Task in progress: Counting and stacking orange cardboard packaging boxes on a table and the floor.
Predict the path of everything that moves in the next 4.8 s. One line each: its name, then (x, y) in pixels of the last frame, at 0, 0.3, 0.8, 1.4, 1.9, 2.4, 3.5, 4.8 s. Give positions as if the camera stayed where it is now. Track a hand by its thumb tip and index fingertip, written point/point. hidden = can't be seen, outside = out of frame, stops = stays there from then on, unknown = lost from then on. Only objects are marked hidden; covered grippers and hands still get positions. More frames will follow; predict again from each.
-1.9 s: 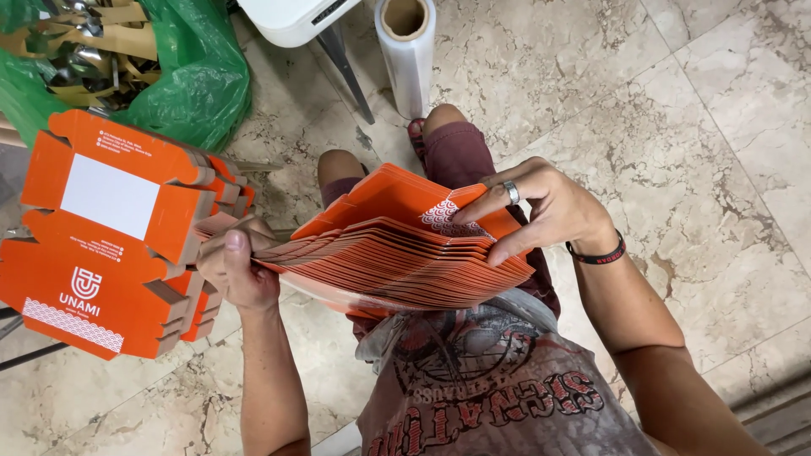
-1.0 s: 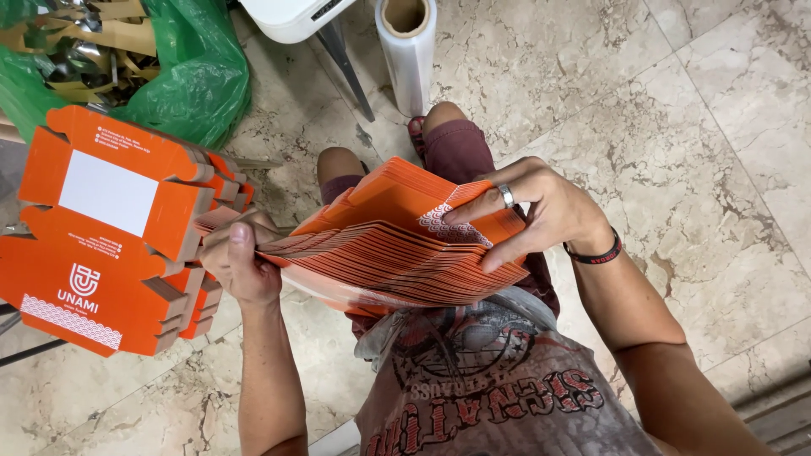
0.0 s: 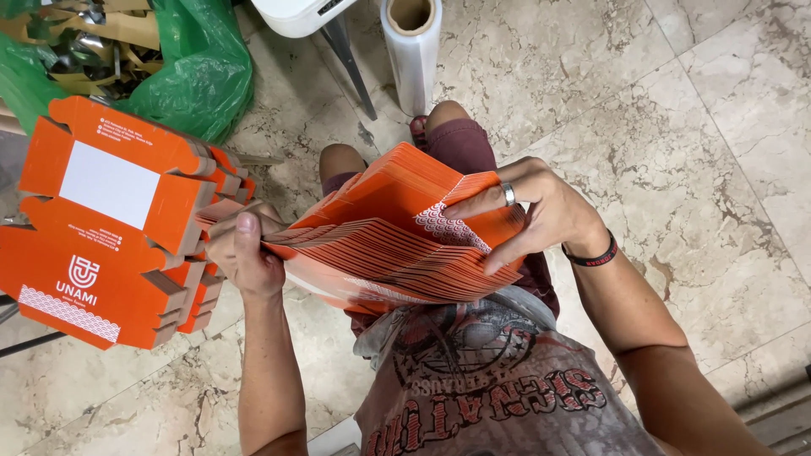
stack of flat orange boxes: (395, 238) (395, 237) (384, 229) (370, 225) stops
left hand: (247, 221)/(279, 255) (250, 220)/(279, 253) (259, 195)/(287, 235) (277, 173)/(302, 209) (277, 176)/(307, 208) stops
right hand: (488, 275)/(455, 216) (481, 260)/(456, 215) (475, 217)/(461, 192) (491, 245)/(443, 170) (474, 240)/(450, 174) (461, 191)/(444, 182) (459, 220)/(447, 187) (454, 233)/(441, 197)

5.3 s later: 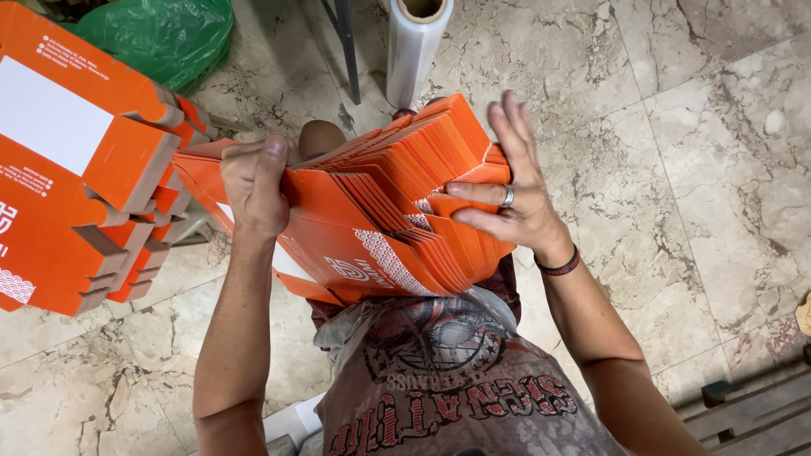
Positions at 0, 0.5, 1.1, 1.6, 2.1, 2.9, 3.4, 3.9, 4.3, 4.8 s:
left hand: (270, 145)/(296, 189) (274, 144)/(297, 188) (280, 139)/(264, 190) (282, 140)/(267, 189) (283, 139)/(270, 189) (286, 140)/(277, 189) (290, 141)/(284, 192) (291, 144)/(283, 194) (296, 145)/(292, 195) (418, 97)/(393, 113)
right hand: (453, 215)/(447, 187) (464, 256)/(429, 197) (445, 245)/(434, 193) (443, 208)/(426, 201) (435, 257)/(430, 199) (438, 228)/(435, 204) (443, 252)/(427, 218) (435, 251)/(429, 218) (438, 230)/(441, 223) (467, 148)/(468, 153)

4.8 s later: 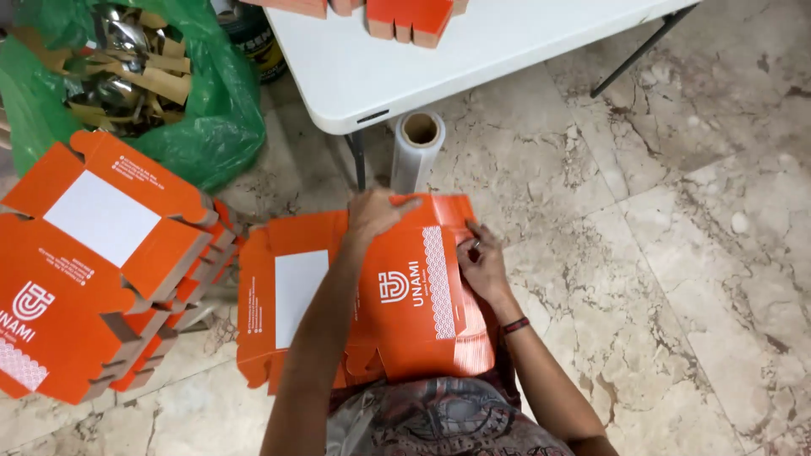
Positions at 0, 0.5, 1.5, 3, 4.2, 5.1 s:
stack of flat orange boxes: (361, 294) (366, 290) (370, 284) (379, 291) outside outside
flat orange box sheet: hidden hidden outside (370, 294) outside outside
left hand: (415, 204)/(394, 216) (472, 77)/(464, 44) outside (256, 289)/(261, 287) outside outside
right hand: (458, 245)/(459, 249) (431, 256)/(439, 227) (440, 254)/(448, 224) (482, 241)/(503, 243) outside outside

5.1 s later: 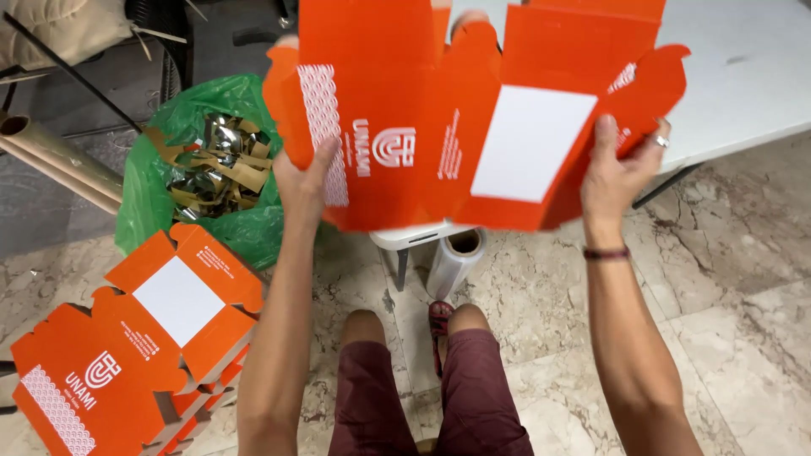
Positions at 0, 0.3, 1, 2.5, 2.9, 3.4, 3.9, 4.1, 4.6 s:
stack of flat orange boxes: (466, 127) (456, 327) (440, 407) (419, 429) (422, 413) (437, 409) (437, 405) (434, 404) (419, 433)
flat orange box sheet: (466, 127) (456, 327) (445, 405) (399, 369) hidden hidden hidden hidden hidden
left hand: (339, 140)/(327, 128) (344, 321)/(341, 324) (296, 392)/(315, 382) (293, 448)/(300, 447) outside outside/(308, 455) outside outside (317, 448)/(289, 414)
right hand: (601, 114)/(631, 109) (570, 295)/(597, 293) (549, 372)/(565, 389) (284, 391)/(293, 393) (394, 377)/(387, 316) (388, 372)/(388, 306) (336, 360)/(361, 321) (337, 362)/(360, 340) (380, 299)/(395, 277)

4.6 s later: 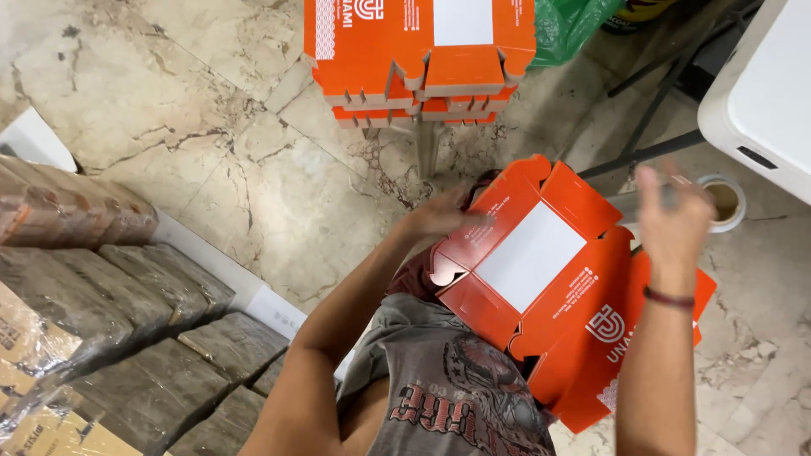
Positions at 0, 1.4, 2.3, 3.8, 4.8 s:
stack of flat orange boxes: (566, 291) (578, 357) (500, 125) (412, 9) outside
left hand: (492, 220)/(469, 180) (489, 263)/(498, 241) (382, 76)/(380, 65) outside/(295, 6) outside
right hand: (643, 171)/(663, 168) outside/(674, 439) (634, 137)/(633, 158) outside/(530, 9) outside

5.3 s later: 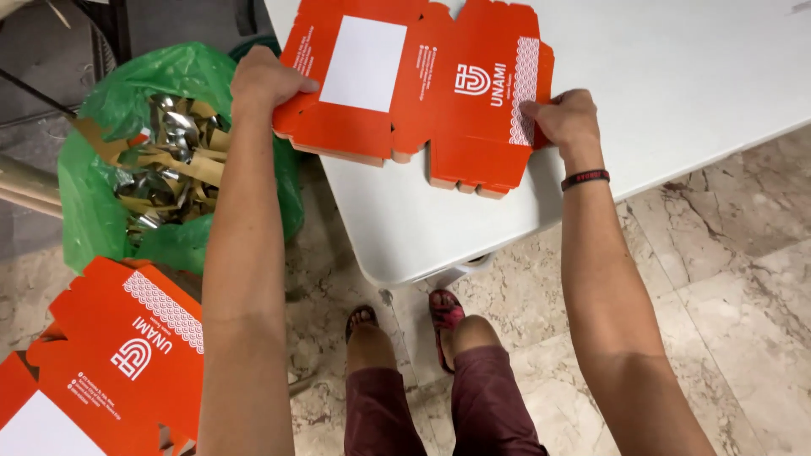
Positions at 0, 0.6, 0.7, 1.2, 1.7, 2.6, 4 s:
stack of flat orange boxes: (416, 82) (418, 84) (420, 84) (426, 63) (461, 133) (472, 126) (478, 131)
left hand: (314, 81)/(282, 79) (315, 78)/(282, 75) (315, 78)/(282, 74) (305, 51)/(270, 58) (290, 135)/(278, 108) (299, 136)/(274, 125) (277, 130)/(258, 102)
right hand: (524, 106)/(543, 113) (522, 97)/(550, 104) (526, 95)/(553, 100) (525, 74)/(520, 57) (597, 144)/(596, 120) (685, 68)/(658, 61) (685, 90)/outside

